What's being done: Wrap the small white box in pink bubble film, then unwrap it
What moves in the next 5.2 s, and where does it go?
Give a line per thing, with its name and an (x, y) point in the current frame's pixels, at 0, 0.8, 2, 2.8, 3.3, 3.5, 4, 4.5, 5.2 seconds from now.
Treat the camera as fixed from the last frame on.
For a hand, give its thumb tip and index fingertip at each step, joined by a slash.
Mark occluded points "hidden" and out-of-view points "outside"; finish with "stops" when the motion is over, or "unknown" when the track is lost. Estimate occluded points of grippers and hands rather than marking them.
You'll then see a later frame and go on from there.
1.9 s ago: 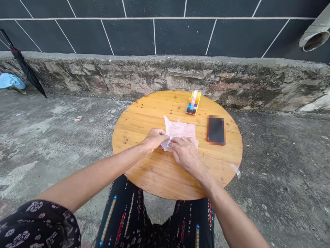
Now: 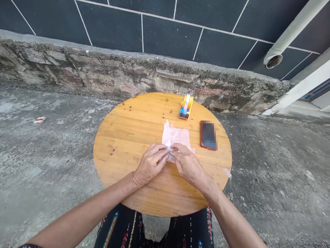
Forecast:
pink bubble film: (176, 140) (174, 147) (177, 145) (175, 144) (175, 145) (175, 144) (175, 143) (174, 143) (170, 140)
right hand: (177, 157)/(168, 154) (172, 133)/(168, 124) (189, 155)/(191, 158) (182, 152)/(184, 157) (179, 154)/(179, 155) (178, 155)/(178, 155) (178, 159)/(178, 158) (178, 156)/(179, 155) (173, 152)/(174, 156)

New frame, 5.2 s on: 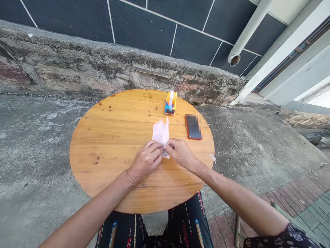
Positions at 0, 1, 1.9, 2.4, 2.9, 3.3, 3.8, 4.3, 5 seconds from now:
left hand: (161, 153)/(165, 153) (156, 155)/(163, 153) (159, 149)/(161, 148) (160, 144)/(162, 144) (158, 144)/(161, 141) (158, 145)/(161, 141) (157, 143)/(163, 140) (161, 139)/(166, 140) (161, 139)/(167, 140)
right hand: (166, 148)/(168, 151) (166, 151)/(162, 152) (166, 152)/(162, 152) (167, 151)/(162, 152) (167, 151)/(162, 152) (166, 151)/(161, 152) (166, 151)/(162, 153) (166, 152)/(162, 153) (162, 158)/(162, 152)

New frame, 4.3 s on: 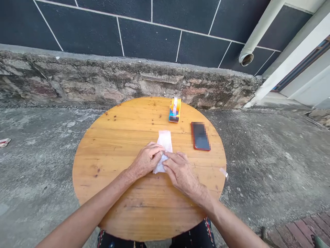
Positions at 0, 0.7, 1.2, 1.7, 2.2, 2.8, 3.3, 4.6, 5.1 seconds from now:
pink bubble film: (164, 150) (164, 152) (163, 152) (162, 163) stops
small white box: (161, 163) (162, 164) (162, 164) (161, 178) (161, 178) (161, 174) (163, 172) stops
left hand: (162, 152)/(167, 152) (162, 151)/(169, 152) (157, 177)/(163, 155) (156, 188)/(162, 169) (156, 187)/(163, 170) (159, 178)/(164, 164) (161, 170)/(165, 169) (161, 176)/(165, 168) (159, 178)/(166, 164)
right hand: (167, 166)/(163, 167) (162, 174)/(162, 166) (168, 171)/(162, 165) (169, 184)/(163, 180) (166, 185)/(163, 179) (164, 176)/(161, 169) (161, 183)/(161, 165) (162, 179)/(161, 166) (166, 179)/(161, 166)

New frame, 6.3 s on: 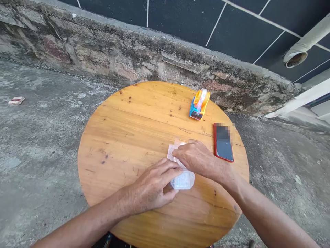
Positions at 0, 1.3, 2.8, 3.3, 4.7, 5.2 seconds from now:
pink bubble film: (180, 169) (182, 162) (183, 170) (184, 167) (182, 173) (183, 173)
small white box: (182, 180) (182, 167) (184, 175) (184, 177) (184, 181) (184, 181)
left hand: (174, 186)/(188, 174) (182, 163)/(184, 159) (176, 182)/(189, 168) (176, 183)/(188, 170) (177, 186)/(189, 174) (177, 186)/(189, 174)
right hand: (178, 156)/(181, 162) (188, 151)/(179, 153) (178, 151)/(176, 156) (189, 152)/(193, 161) (178, 160)/(174, 162) (176, 159)/(175, 163)

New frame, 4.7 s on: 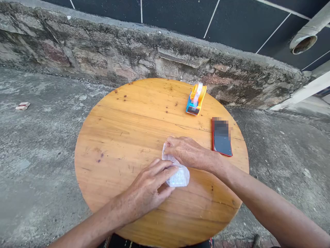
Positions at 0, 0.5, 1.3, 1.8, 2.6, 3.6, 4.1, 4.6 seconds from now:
pink bubble film: (176, 169) (177, 169) (176, 165) (177, 162) (175, 158) (173, 168) stops
small white box: (177, 177) (177, 177) (177, 171) (176, 167) (176, 159) (172, 169) stops
left hand: (170, 182)/(182, 170) (171, 182)/(182, 170) (171, 179)/(183, 165) (177, 166)/(181, 159) (174, 153)/(176, 152) (169, 177)/(172, 165) (168, 179)/(170, 166) (169, 178)/(174, 163)
right hand: (173, 157)/(169, 158) (171, 156)/(170, 160) (172, 159)/(170, 166) (181, 149)/(169, 151) (179, 172)/(175, 146) (183, 187)/(182, 157) (176, 182)/(177, 154) (175, 182)/(175, 157)

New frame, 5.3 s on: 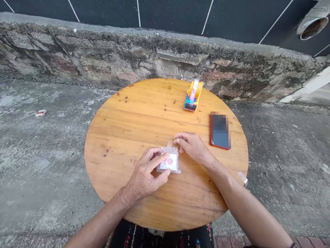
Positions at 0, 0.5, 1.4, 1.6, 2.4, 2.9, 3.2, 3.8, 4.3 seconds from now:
left hand: (165, 168)/(171, 155) (165, 167)/(172, 154) (166, 167)/(173, 154) (166, 167)/(171, 154) (168, 166)/(168, 150) (169, 164)/(169, 151) (168, 164)/(165, 146) (168, 164)/(167, 148) (168, 164)/(167, 147)
right hand: (178, 141)/(173, 140) (173, 138)/(168, 134) (174, 144)/(173, 148) (174, 145)/(174, 149) (174, 146)/(172, 153) (172, 148)/(170, 152) (172, 151)/(171, 156) (173, 154)/(172, 158) (174, 154)/(170, 157)

